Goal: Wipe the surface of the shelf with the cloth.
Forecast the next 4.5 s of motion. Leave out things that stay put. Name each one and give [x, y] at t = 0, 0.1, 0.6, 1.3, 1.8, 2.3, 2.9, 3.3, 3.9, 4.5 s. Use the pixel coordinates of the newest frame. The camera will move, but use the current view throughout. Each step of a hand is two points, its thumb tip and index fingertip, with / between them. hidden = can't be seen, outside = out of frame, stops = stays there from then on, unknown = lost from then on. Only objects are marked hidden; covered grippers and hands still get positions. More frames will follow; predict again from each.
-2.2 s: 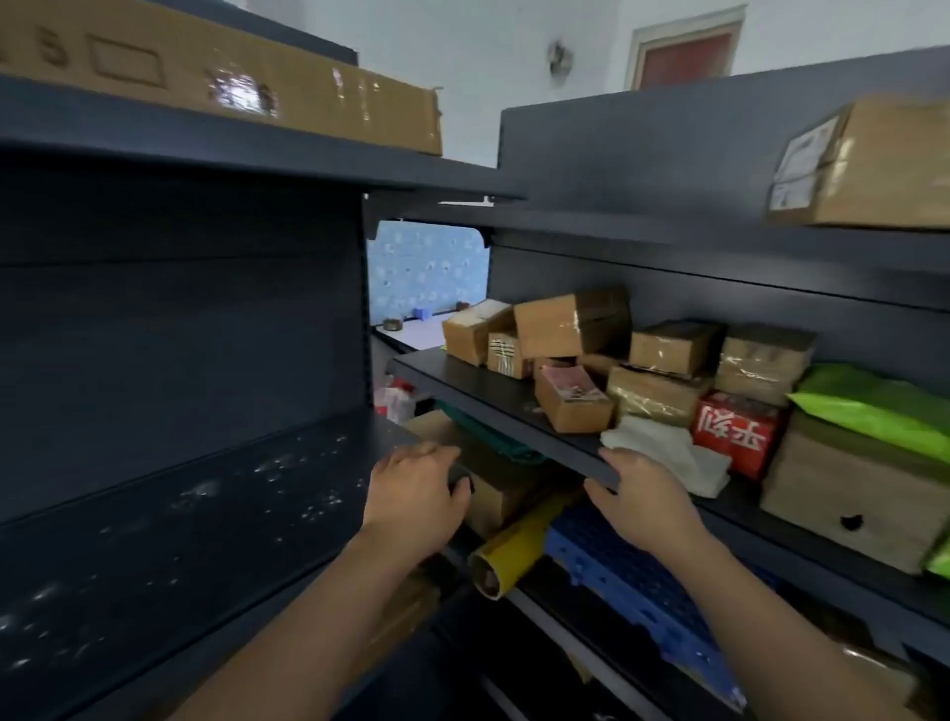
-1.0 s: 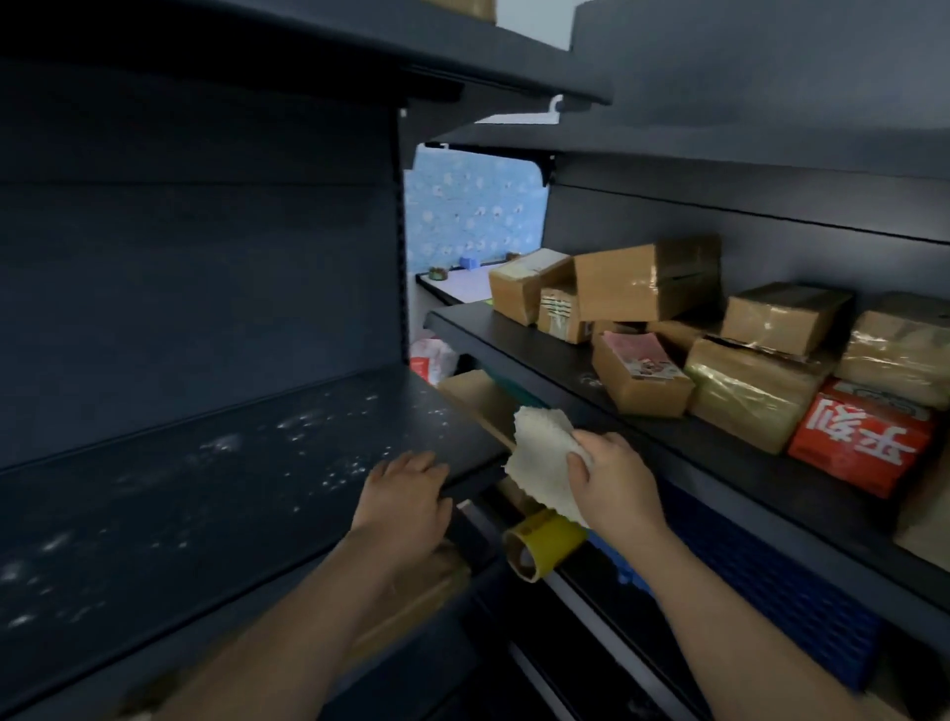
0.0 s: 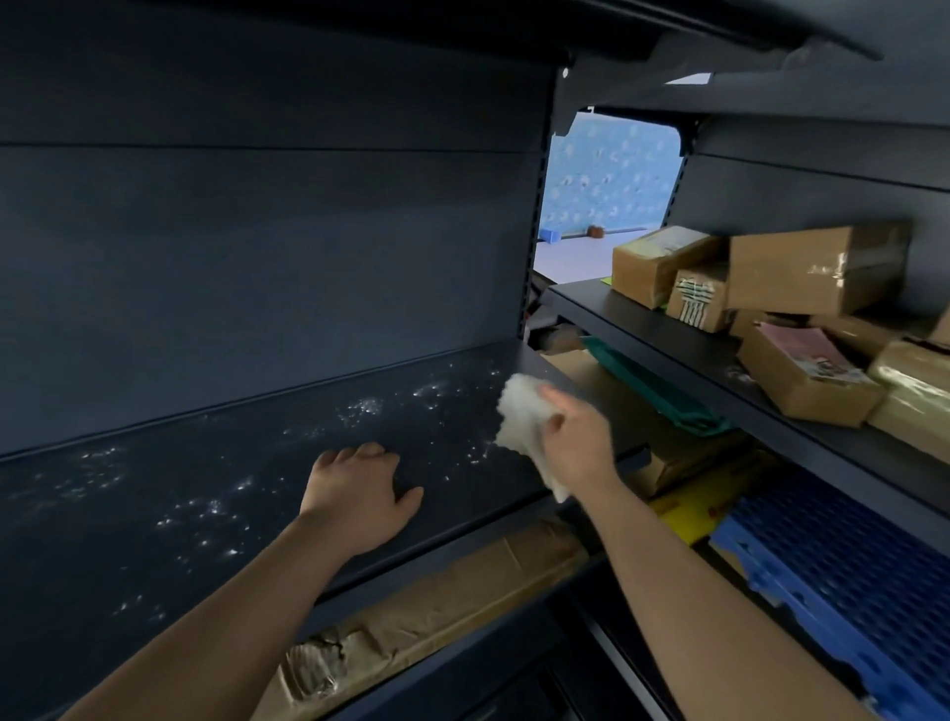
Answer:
white cloth: [524, 421] [559, 421] [481, 388] [485, 352] [456, 361] [418, 406] [500, 423] [382, 452] [459, 427] [509, 349]
left hand: [424, 484]/[398, 460] [424, 478]/[392, 453] [432, 467]/[388, 440] [408, 458]/[362, 417] [400, 461]/[364, 431] [373, 490]/[341, 456] [333, 522]/[301, 493] [286, 548]/[271, 520] [338, 488]/[316, 469] [339, 468]/[313, 440]
right hand: [551, 413]/[541, 389] [586, 410]/[578, 392] [483, 400]/[480, 389] [495, 377]/[478, 352] [476, 373]/[452, 333] [431, 427]/[403, 408] [510, 448]/[492, 414] [423, 464]/[396, 428] [471, 448]/[453, 423] [517, 369]/[506, 351]

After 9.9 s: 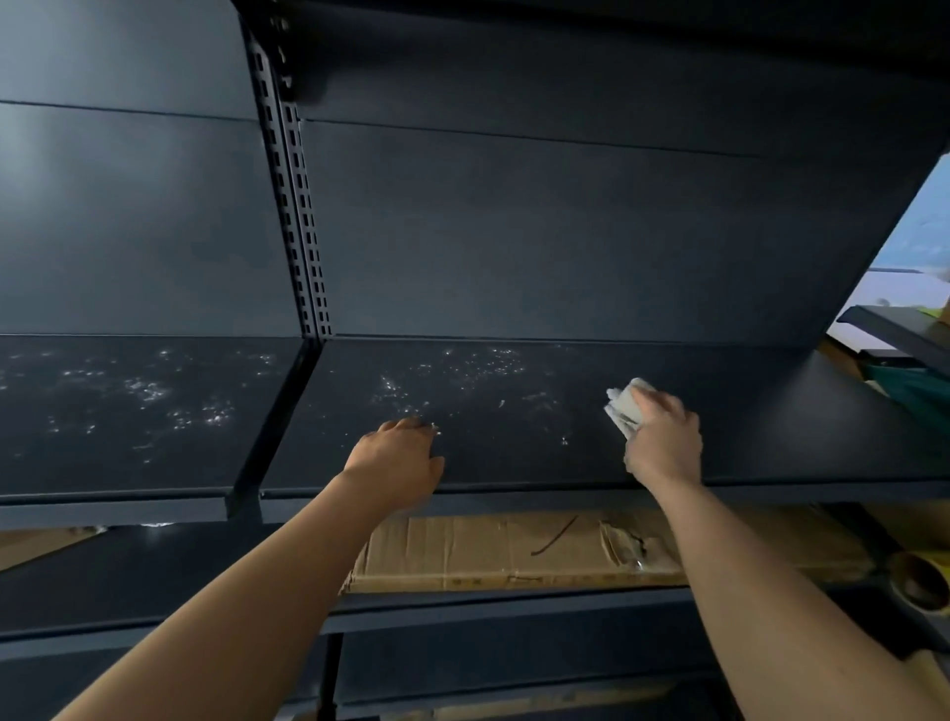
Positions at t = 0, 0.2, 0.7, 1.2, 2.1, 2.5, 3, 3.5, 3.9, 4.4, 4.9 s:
white cloth: [626, 407] [601, 396] [626, 372] [502, 359] [501, 339] [417, 380] [501, 404] [500, 412] [325, 404] [419, 354] [379, 347]
left hand: [440, 454]/[430, 435] [440, 443]/[429, 418] [437, 417]/[426, 394] [436, 400]/[426, 378] [368, 421]/[353, 388] [357, 429]/[349, 398] [327, 451]/[329, 418] [293, 454]/[292, 414] [249, 438]/[248, 409] [245, 436]/[240, 404] [226, 439]/[222, 411]
right hand: [638, 440]/[628, 394] [599, 419]/[594, 401] [637, 405]/[615, 367] [520, 376]/[500, 357] [516, 372]/[498, 344] [437, 402]/[412, 378] [505, 438]/[483, 404] [497, 441]/[487, 403] [355, 428]/[337, 395] [427, 381]/[410, 358] [394, 362]/[382, 344]

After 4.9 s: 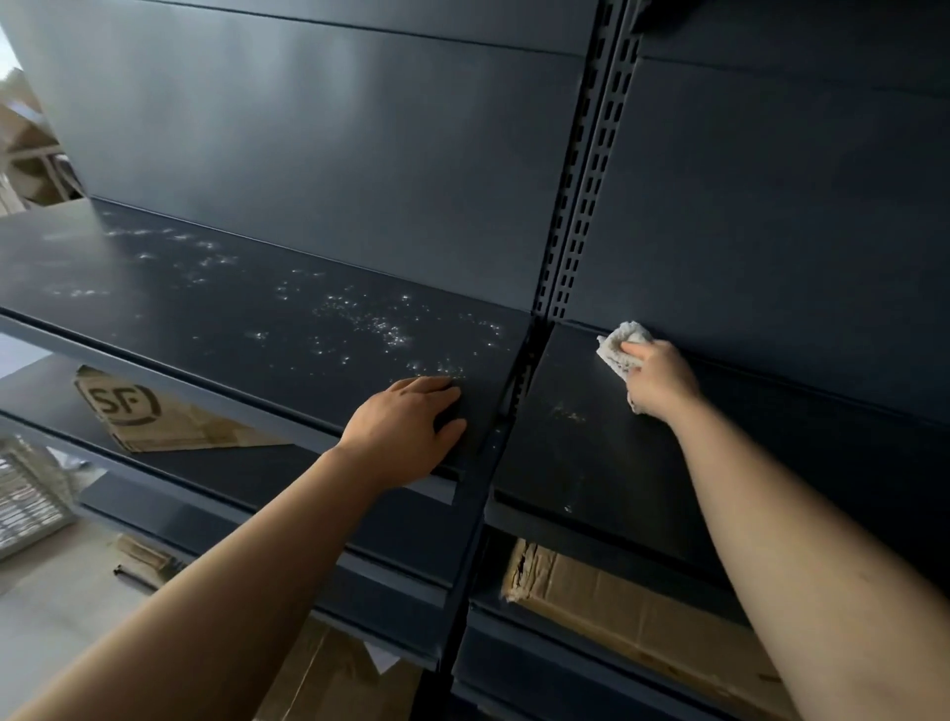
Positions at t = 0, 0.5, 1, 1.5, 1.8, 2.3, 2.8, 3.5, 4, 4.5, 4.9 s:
white cloth: [620, 349] [542, 356] [506, 464] [609, 474] [499, 486] [681, 496] [906, 489] [833, 414] [630, 371] [564, 407] [568, 420]
left hand: [465, 415]/[461, 380] [462, 416]/[461, 379] [434, 443]/[445, 412] [430, 457]/[443, 425] [441, 455]/[446, 421] [571, 468]/[562, 434] [642, 475]/[618, 438] [621, 462]/[600, 423] [575, 463]/[559, 419] [445, 442]/[439, 402] [370, 439]/[382, 398]
right hand: [638, 372]/[623, 345] [573, 377]/[541, 357] [558, 491]/[506, 470] [651, 515]/[611, 458] [532, 514]/[501, 480] [707, 482]/[669, 443] [900, 518]/[885, 472] [825, 447]/[816, 403] [633, 398]/[615, 359] [576, 438]/[558, 393] [582, 461]/[575, 408]

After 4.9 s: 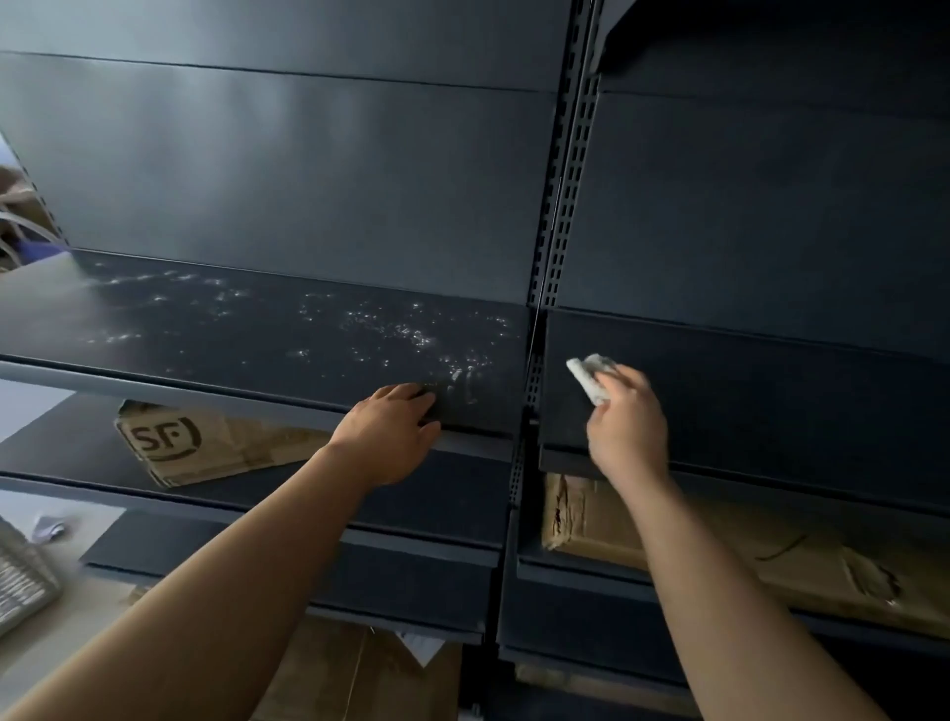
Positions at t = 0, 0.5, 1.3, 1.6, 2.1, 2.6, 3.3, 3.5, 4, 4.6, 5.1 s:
white cloth: [591, 378] [577, 369] [506, 312] [471, 319] [413, 313] [442, 334] [394, 355] [400, 339] [430, 308] [455, 289] [428, 287]
left hand: [438, 418]/[433, 386] [426, 402]/[424, 375] [420, 377]/[417, 356] [400, 377]/[398, 350] [330, 369]/[334, 346] [320, 371]/[330, 345] [300, 373]/[312, 348] [297, 364]/[306, 339] [294, 356]/[299, 337] [289, 350]/[288, 330] [289, 350]/[288, 330]
right hand: [608, 407]/[594, 368] [587, 388]/[576, 355] [522, 333]/[499, 314] [496, 328]/[476, 311] [427, 334]/[406, 312] [446, 359]/[437, 330] [391, 380]/[394, 348] [406, 362]/[403, 330] [431, 335]/[423, 305] [446, 315]/[445, 290] [431, 313]/[421, 281]

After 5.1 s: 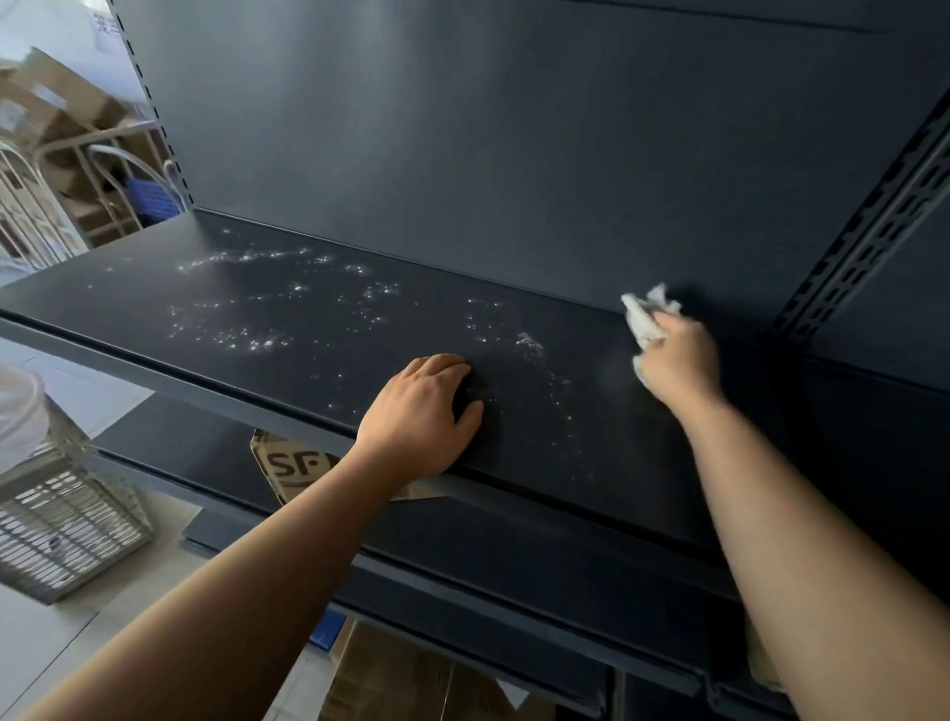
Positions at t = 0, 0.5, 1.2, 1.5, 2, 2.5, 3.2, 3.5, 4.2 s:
white cloth: [647, 317] [509, 332] [578, 361] [514, 383] [575, 396] [611, 331] [558, 289] [422, 290] [365, 314]
left hand: [481, 397]/[470, 361] [413, 393]/[418, 356] [342, 384]/[356, 355] [341, 387]/[357, 354] [370, 380]/[382, 355] [410, 352]/[413, 328] [381, 338]/[382, 309] [377, 341]/[380, 311] [297, 339]/[308, 314]
right hand: [649, 354]/[635, 305] [532, 366]/[509, 318] [574, 416]/[574, 346] [514, 425]/[507, 369] [580, 440]/[570, 392] [583, 354]/[592, 334] [544, 321]/[543, 300] [440, 317]/[419, 298] [373, 342]/[366, 314]

